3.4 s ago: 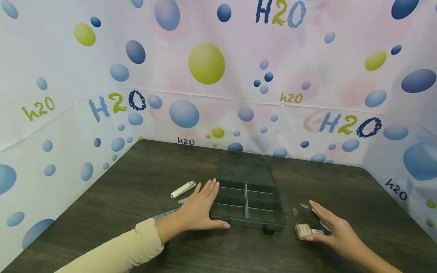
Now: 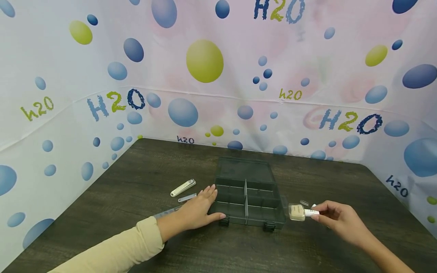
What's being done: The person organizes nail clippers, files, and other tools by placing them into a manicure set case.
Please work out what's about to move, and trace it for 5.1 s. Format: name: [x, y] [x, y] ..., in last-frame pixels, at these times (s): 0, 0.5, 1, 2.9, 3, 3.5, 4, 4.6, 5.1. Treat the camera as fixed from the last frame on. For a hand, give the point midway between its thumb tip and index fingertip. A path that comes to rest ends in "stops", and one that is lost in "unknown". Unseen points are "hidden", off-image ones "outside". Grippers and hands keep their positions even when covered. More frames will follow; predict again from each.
beige nail polish bottle: [300, 213] [282, 206] [265, 205] [258, 210] stops
right hand: [312, 215] [293, 208] [274, 206] [291, 196] [296, 196] [321, 203] [331, 214] [329, 220] [328, 218]

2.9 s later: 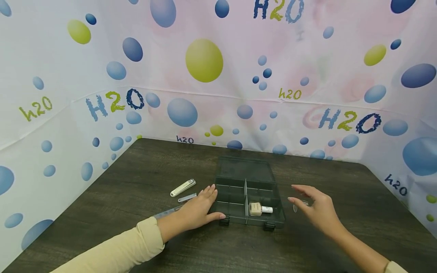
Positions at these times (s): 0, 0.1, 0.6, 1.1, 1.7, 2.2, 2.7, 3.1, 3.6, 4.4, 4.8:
clear nail polish bottle: [323, 213] [323, 213] [323, 213] [323, 213] [325, 215] [324, 214] [322, 210] [317, 204] [303, 200] [286, 201] [276, 208]
right hand: [292, 195] [296, 195] [322, 202] [331, 213] [329, 219] [328, 217] [326, 212] [321, 207] [307, 203] [289, 203] [278, 207]

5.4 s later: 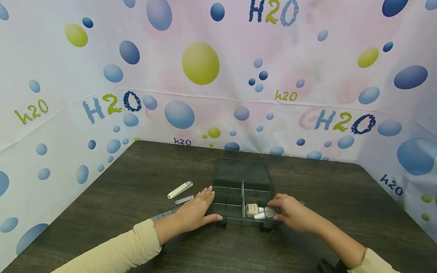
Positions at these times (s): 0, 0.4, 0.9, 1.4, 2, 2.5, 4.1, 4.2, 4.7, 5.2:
right hand: [269, 213] [270, 217] [270, 220] [268, 219] [269, 204] [291, 193] [303, 205] stops

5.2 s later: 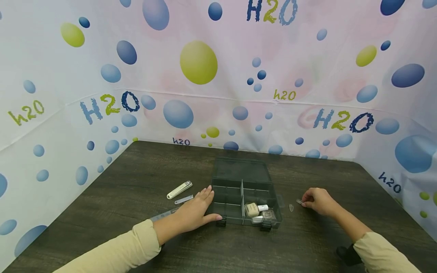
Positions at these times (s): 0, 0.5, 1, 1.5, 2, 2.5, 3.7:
clear artificial nail tip: [300, 202] [300, 202] [294, 195] [286, 189] [270, 186] [256, 188] [253, 196]
right hand: [303, 206] [303, 207] [297, 199] [288, 193] [273, 190] [258, 191] [254, 197]

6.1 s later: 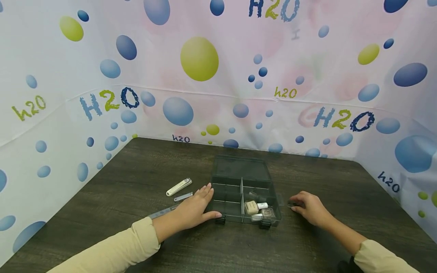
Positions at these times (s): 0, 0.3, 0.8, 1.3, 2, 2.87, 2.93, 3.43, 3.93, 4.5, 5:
clear artificial nail tip: [290, 205] [290, 205] [290, 206] [288, 202] [276, 189] [259, 187] [258, 187] [257, 192] [259, 196] stops
right hand: [291, 207] [291, 209] [292, 210] [291, 206] [279, 193] [261, 189] [260, 190] [258, 193] [258, 188] [260, 183] [262, 196]

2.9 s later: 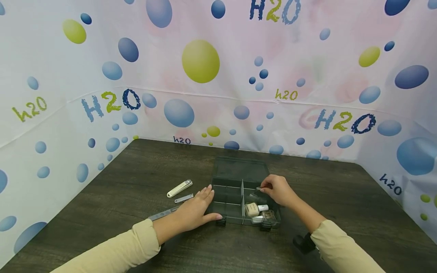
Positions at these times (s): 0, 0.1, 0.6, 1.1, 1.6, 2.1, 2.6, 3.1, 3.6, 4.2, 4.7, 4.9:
clear artificial nail tip: [259, 189] [259, 189] [258, 193] [260, 198] stops
right hand: [261, 191] [261, 191] [259, 195] [259, 190] [261, 185] [263, 198] [269, 203] [271, 206] [271, 207] unknown

